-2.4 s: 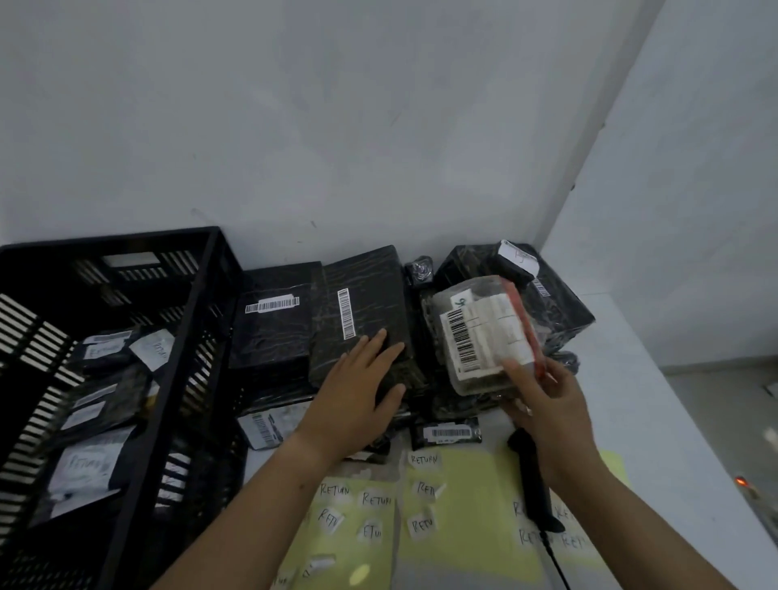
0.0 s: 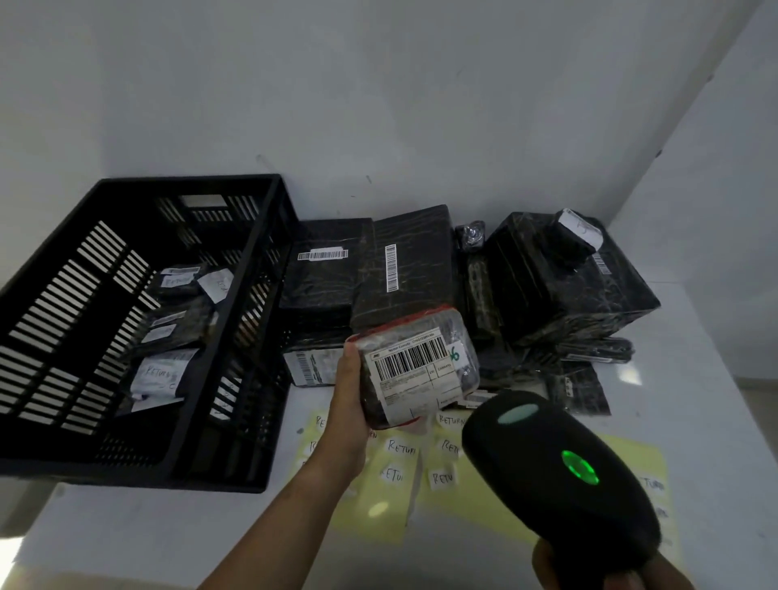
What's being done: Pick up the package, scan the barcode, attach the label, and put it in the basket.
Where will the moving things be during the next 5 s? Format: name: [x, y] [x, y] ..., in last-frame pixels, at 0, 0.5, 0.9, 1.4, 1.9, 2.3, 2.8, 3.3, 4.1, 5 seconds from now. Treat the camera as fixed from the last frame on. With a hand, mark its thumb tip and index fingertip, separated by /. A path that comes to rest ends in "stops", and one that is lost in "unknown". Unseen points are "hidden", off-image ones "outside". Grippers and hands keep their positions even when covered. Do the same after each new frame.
grey package with red tape: hidden hidden hidden [383, 434] [362, 439] [352, 426] [336, 410] [335, 402] [337, 413] [315, 437]
black barcode scanner: hidden hidden hidden [577, 415] [552, 422] stops
white RETURN label: [451, 420] [451, 420] [451, 420] [451, 420] [451, 420] [451, 420] [453, 421] [453, 413] [320, 445] [312, 462]

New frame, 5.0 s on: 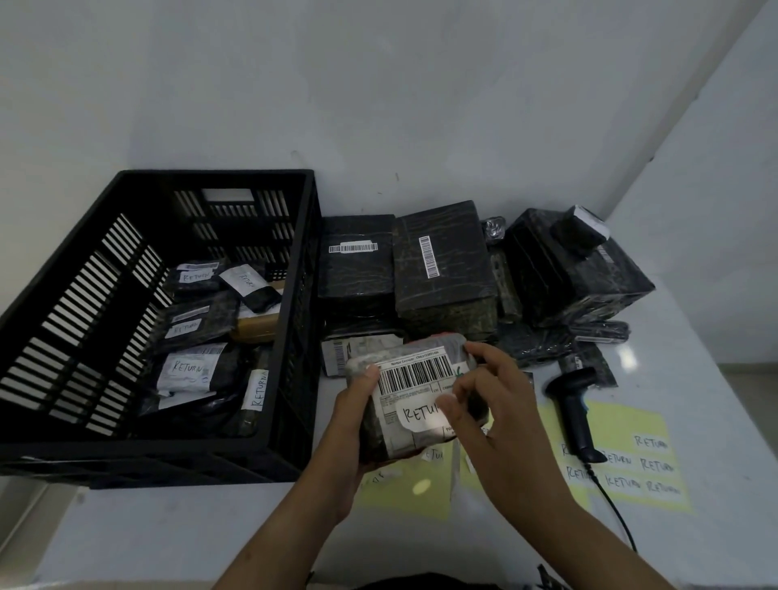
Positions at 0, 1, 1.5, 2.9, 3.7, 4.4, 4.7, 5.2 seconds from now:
grey package with red tape: [416, 395] [457, 374] [494, 352] [343, 268] [201, 301] [186, 299] stops
white RETURN label: [424, 414] [466, 380] [522, 358] [323, 264] [176, 289] [160, 287] [168, 293] [168, 293]
left hand: [378, 370]/[405, 370] [468, 384]/[445, 360] [500, 352]/[451, 316] [192, 235]/[211, 221] [71, 283]/[80, 254] [70, 286]/[83, 262] [140, 286]/[146, 264] [347, 309]/[346, 295]
right hand: [443, 397]/[456, 412] [500, 367]/[518, 317] [540, 350]/[555, 305] [361, 255]/[392, 228] [185, 271]/[224, 266] [177, 263]/[230, 251] [212, 255]/[250, 209] [523, 293]/[547, 258]

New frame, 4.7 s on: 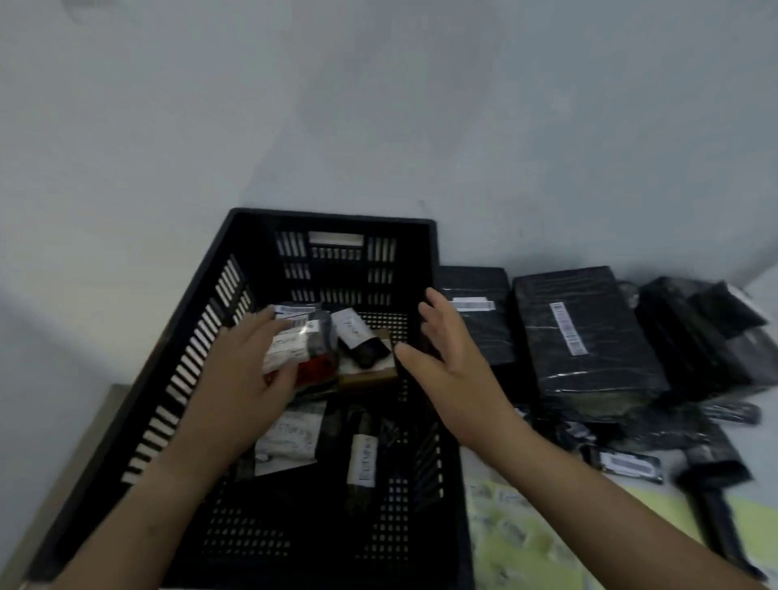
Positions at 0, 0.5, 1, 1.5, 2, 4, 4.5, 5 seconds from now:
small round black package: [729, 308] [729, 308] [742, 307] [729, 304] [771, 427] hidden hidden hidden
left hand: [294, 361]/[289, 330] [519, 401]/[501, 376] [653, 395]/[651, 344] [650, 397]/[648, 345] outside/[716, 386] unknown
right hand: [399, 342]/[429, 285] [754, 411]/[775, 368] [774, 328]/outside [750, 320]/[776, 287] outside unknown

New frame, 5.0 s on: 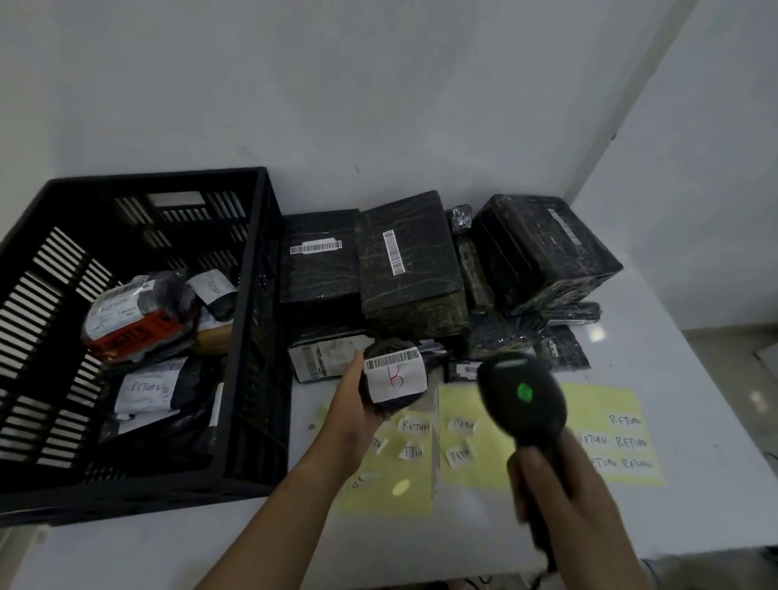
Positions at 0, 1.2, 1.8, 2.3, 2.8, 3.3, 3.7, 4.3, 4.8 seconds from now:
small round black package: hidden [420, 414] [398, 419] [405, 415] [413, 403] [414, 409] [419, 418] stops
white RETURN label: [462, 426] [462, 426] [461, 425] [470, 398] [421, 412] [416, 418] [419, 425] stops

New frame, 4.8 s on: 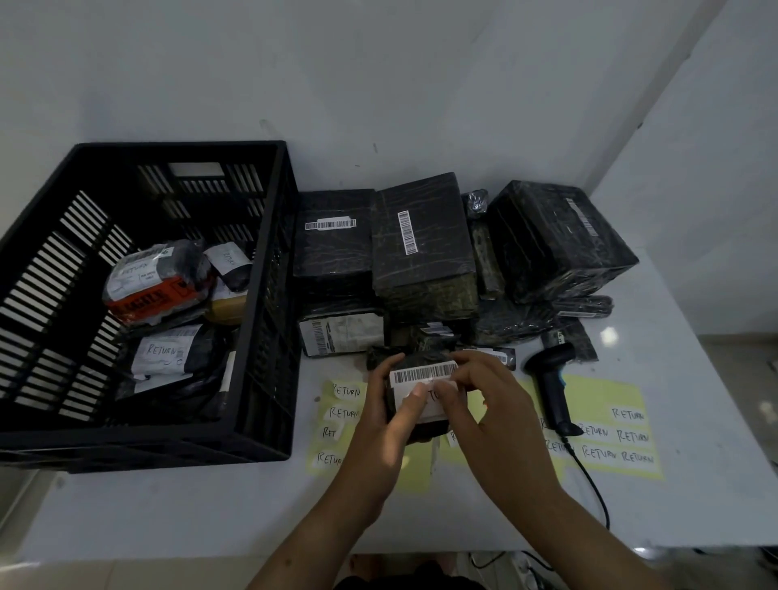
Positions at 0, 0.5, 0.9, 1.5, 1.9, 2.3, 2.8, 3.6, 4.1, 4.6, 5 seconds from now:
small round black package: [423, 393] [429, 389] [443, 382] [457, 377] [468, 360] [434, 329] [166, 267] [166, 347] stops
white RETURN label: [424, 399] [431, 392] [445, 383] [465, 377] [477, 359] [440, 326] [161, 261] [167, 346] stops
left hand: [423, 388]/[413, 349] [411, 373]/[411, 344] [438, 377]/[426, 343] [440, 365]/[443, 345] [435, 344]/[454, 333] [396, 312]/[411, 297] [39, 266]/[59, 253] [22, 300]/[35, 276] [52, 271]/[73, 253] [306, 289]/[310, 273] [316, 303]/[309, 287]
right hand: [443, 384]/[445, 395] [446, 382]/[482, 352] [454, 375]/[445, 354] [484, 363]/[460, 356] [493, 359]/[483, 322] [434, 373]/[449, 296] [151, 315]/[186, 221] [174, 371]/[166, 317] [140, 324]/[134, 262] [369, 377]/[373, 333] [422, 344]/[433, 342]

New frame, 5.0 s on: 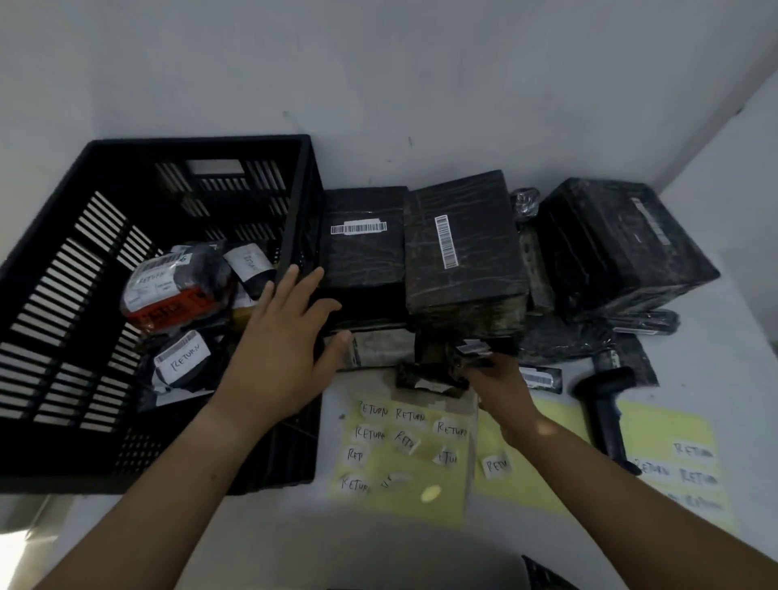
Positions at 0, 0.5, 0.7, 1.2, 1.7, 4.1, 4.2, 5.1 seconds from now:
black barcode scanner: [603, 404] [603, 404] [603, 404] [603, 404] [603, 404] hidden [525, 523] [614, 413]
slim black package with barcode: [469, 356] [463, 360] [466, 361] [465, 383] [505, 432] [428, 377] [432, 375] [473, 417]
left hand: [344, 332]/[336, 308] [346, 336]/[337, 311] [346, 335]/[338, 309] [399, 368]/[399, 330] [463, 397]/[479, 402] [373, 373]/[397, 370] [395, 394]/[401, 370] [452, 414]/[456, 411]
right hand: [460, 368]/[472, 364] [464, 354]/[469, 361] [468, 352]/[471, 365] [474, 398]/[464, 397] [532, 420]/[516, 421] unknown

